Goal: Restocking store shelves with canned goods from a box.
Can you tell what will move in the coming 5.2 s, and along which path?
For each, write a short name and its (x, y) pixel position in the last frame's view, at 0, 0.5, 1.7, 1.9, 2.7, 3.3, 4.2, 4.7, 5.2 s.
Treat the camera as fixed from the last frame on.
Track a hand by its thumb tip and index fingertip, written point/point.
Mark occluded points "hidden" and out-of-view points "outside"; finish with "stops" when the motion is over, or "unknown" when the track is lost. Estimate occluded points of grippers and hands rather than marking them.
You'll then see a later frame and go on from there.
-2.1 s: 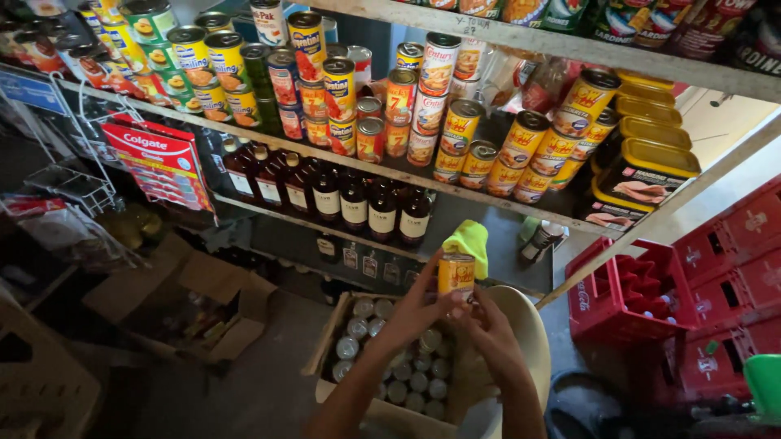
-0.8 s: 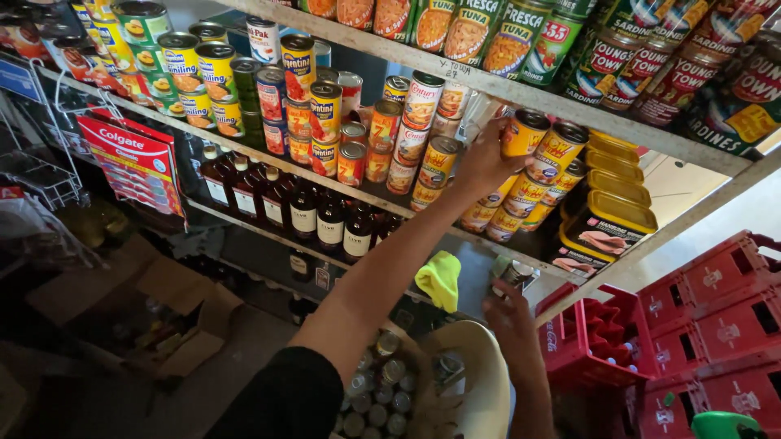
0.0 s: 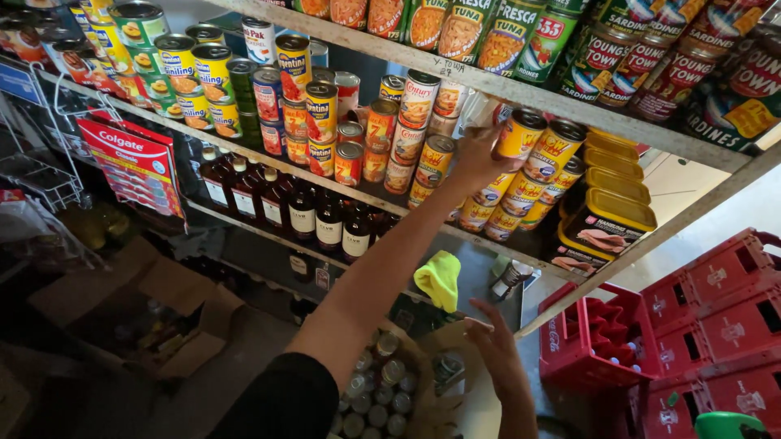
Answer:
yellow food can: (520, 135) (519, 142) (514, 126) (514, 126) (502, 115) (497, 116) (502, 152) stops
yellow food can: (494, 187) (494, 187) (502, 174) (496, 172) (482, 169) (479, 166) (480, 197) stops
yellow food can: (475, 215) (475, 215) (482, 205) (479, 201) (469, 193) (468, 192) (465, 188) hidden hidden
yellow food can: (554, 150) (554, 150) (554, 150) (554, 150) (530, 148) stops
yellow food can: (522, 194) (522, 194) (529, 182) (524, 179) (506, 190) (513, 200) stops
yellow food can: (502, 223) (502, 223) (509, 209) (506, 205) (490, 211) (497, 214) stops
yellow food can: (561, 179) (561, 179) (561, 179) (561, 179) (561, 179) (539, 190) (534, 204) (528, 218) (532, 204)
yellow food can: (536, 213) (536, 213) (536, 213) (536, 213) hidden hidden hidden (497, 226) (490, 219)
left hand: (521, 164)/(504, 119) (506, 177)/(490, 127) (484, 197)/(473, 140) (482, 195)/(475, 137) (473, 187)/(463, 147) (470, 178)/(456, 142) (503, 204)/(524, 166) (495, 225)/(504, 195) (487, 217)/(496, 194)
right hand: (470, 324)/(472, 303) (470, 326)/(472, 301) (496, 212)/(528, 188) (495, 206)/(523, 184) (481, 201)/(521, 186) (483, 203)/(519, 184) (515, 203)/(546, 189) (515, 211)/(521, 198) (523, 209)/(544, 188)

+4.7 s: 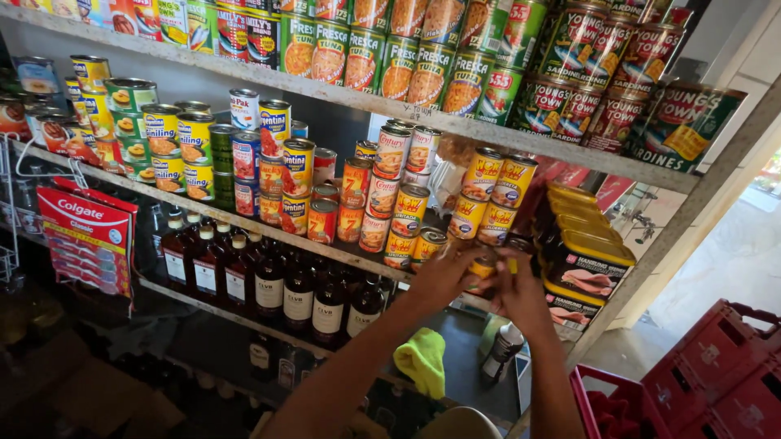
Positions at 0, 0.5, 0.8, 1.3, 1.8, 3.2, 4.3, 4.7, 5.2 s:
yellow food can: (514, 182) (514, 182) (514, 182) (519, 182) (518, 178) (530, 193) (536, 186) stops
yellow food can: (495, 223) (495, 223) (495, 223) (495, 223) hidden (505, 235) (518, 221) stops
yellow food can: (481, 258) (481, 258) hidden hidden hidden (493, 261) (506, 254) stops
yellow food can: (514, 257) (513, 259) (494, 276) (477, 279) (477, 279) (477, 279) (479, 268) (492, 226) (460, 228)
yellow food can: (482, 273) (473, 266) (469, 271) (441, 268) stops
left hand: (479, 284)/(484, 250) (469, 275)/(475, 248) (465, 265)/(467, 249) (498, 226)/(511, 204) (519, 195)/(526, 171) (517, 201)/(539, 173) (466, 228)/(476, 194) (457, 249)/(452, 197) (464, 256)/(471, 199)
right hand: (497, 268)/(501, 255) (504, 274)/(521, 251) (503, 276)/(510, 270) (512, 261)/(517, 236) (491, 289)/(488, 253) (490, 270)/(495, 258) (474, 270)/(494, 239) (477, 228)/(515, 205) (500, 221)/(496, 212)

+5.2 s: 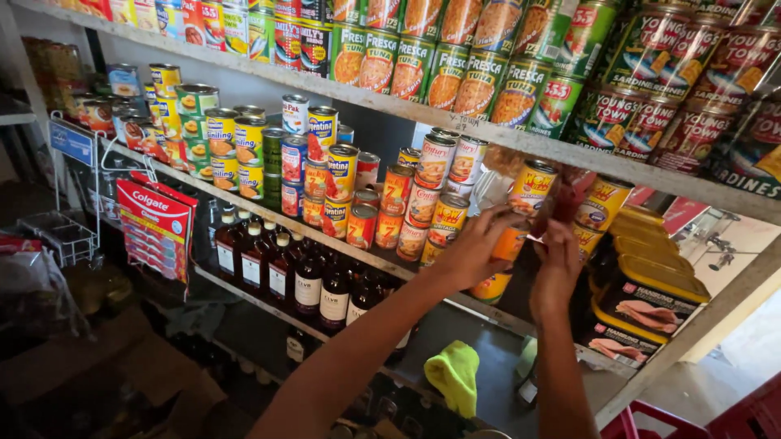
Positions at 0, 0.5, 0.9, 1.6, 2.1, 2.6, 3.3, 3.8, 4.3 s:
yellow food can: (532, 188) (532, 188) (540, 196) (575, 213) (582, 214) (571, 204) (579, 203) (568, 204) (565, 204)
yellow food can: (520, 234) (525, 239) (528, 242) (554, 259) (560, 259) (555, 251) (557, 254) (541, 252) (540, 248)
yellow food can: hidden hidden (514, 279) (536, 295) (541, 293) (542, 291) (542, 289) (520, 285) (521, 278)
left hand: (512, 269)/(525, 210) (513, 267)/(524, 219) (513, 261)/(532, 226) (510, 265)/(521, 225) (507, 261)/(518, 219) (559, 249)/(575, 201) (586, 237)/(585, 180) (567, 221)/(576, 179) (561, 223)/(560, 174)
right hand: (555, 235)/(552, 225) (511, 286)/(508, 246) (512, 283)/(522, 251) (522, 301)/(563, 278) (528, 300)/(573, 279) (527, 302)/(571, 282) (520, 295)/(574, 278) (509, 291)/(548, 280) (510, 288)/(544, 274)

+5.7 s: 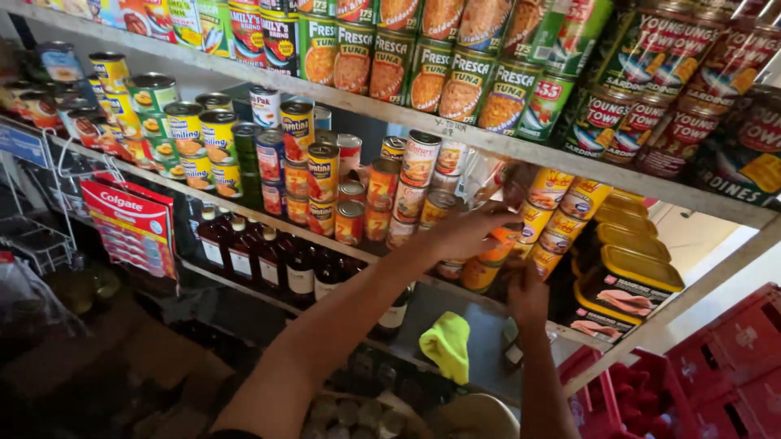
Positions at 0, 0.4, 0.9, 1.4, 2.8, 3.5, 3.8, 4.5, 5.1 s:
yellow food can: (499, 241) (502, 231) (533, 215) (533, 210) (553, 217) (553, 210) (557, 214) (572, 216) (544, 232)
yellow food can: (478, 274) (482, 251) (568, 215) (570, 223) (563, 244) (548, 243) (548, 242) (556, 247) (525, 270)
left hand: (498, 247)/(522, 219) (502, 244)/(523, 212) (526, 237)/(527, 197) (542, 235)/(502, 209) (523, 260)/(514, 230) (520, 259)/(512, 236) (533, 264)/(520, 234) (530, 272)/(521, 247) (432, 225)/(408, 208)
right hand: (515, 275)/(514, 263) (484, 292)/(485, 266) (486, 270)/(498, 242) (493, 267)/(525, 240) (526, 243)/(541, 221) (533, 238)/(548, 220) (542, 261)/(552, 239) (529, 310)/(545, 270) (465, 241)/(478, 217)

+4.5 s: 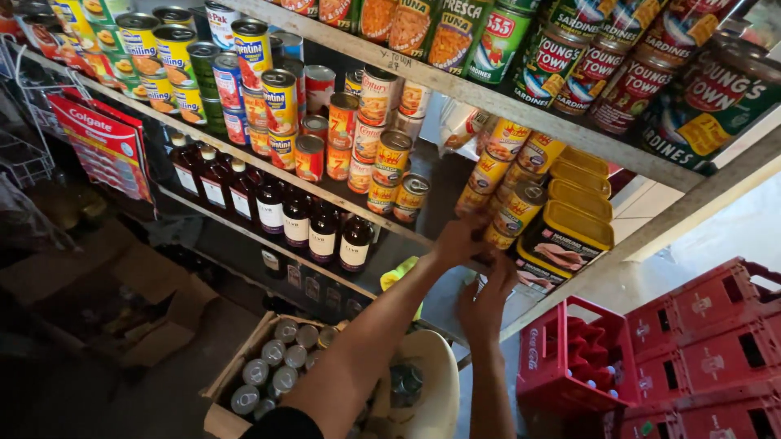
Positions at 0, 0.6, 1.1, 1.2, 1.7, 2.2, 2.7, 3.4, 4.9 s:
yellow food can: (517, 209) (452, 236) stops
yellow food can: (498, 237) (445, 263) stops
yellow food can: (392, 157) (392, 157) (376, 171) (368, 173) (391, 195) (410, 203) (386, 207) (346, 285) (346, 285)
yellow food can: (382, 195) (382, 195) (365, 197) (357, 200) (370, 227) (395, 235) (375, 235) (330, 315) (330, 315)
short yellow food can: (410, 198) (410, 198) (410, 198) (410, 198) (410, 198) (410, 198) (410, 198) (414, 208) (487, 128)
left hand: (492, 248)/(488, 222) (394, 195)/(371, 175) (382, 207)/(366, 181) (378, 207)/(364, 183) (421, 221)/(415, 187) (435, 215)/(434, 184) (439, 202)/(431, 174) (409, 229)/(393, 188) (476, 166)/(467, 137)
right hand: (476, 286)/(496, 252) (419, 217)/(434, 195) (370, 186)/(414, 165) (368, 188)/(408, 165) (404, 196)/(472, 175) (434, 217)/(452, 186) (427, 244)/(431, 209) (433, 246)/(439, 210) (476, 134)/(517, 111)

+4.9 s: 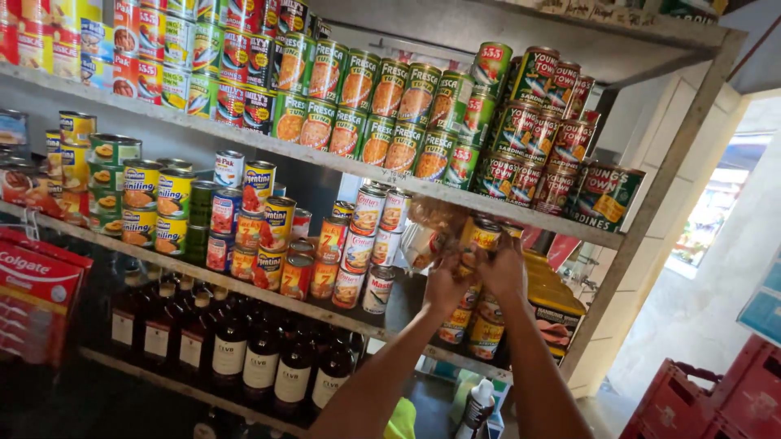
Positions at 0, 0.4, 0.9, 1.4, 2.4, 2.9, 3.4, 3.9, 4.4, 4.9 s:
short yellow food can: (481, 243) (482, 248) (514, 294) hidden hidden hidden hidden hidden hidden hidden
left hand: (477, 273)/(464, 252) (476, 281)/(464, 257) (448, 416)/(440, 380) outside outside outside outside outside outside outside
right hand: (476, 246)/(502, 229) (473, 262)/(499, 251) (446, 410)/(462, 387) outside outside outside outside outside outside outside

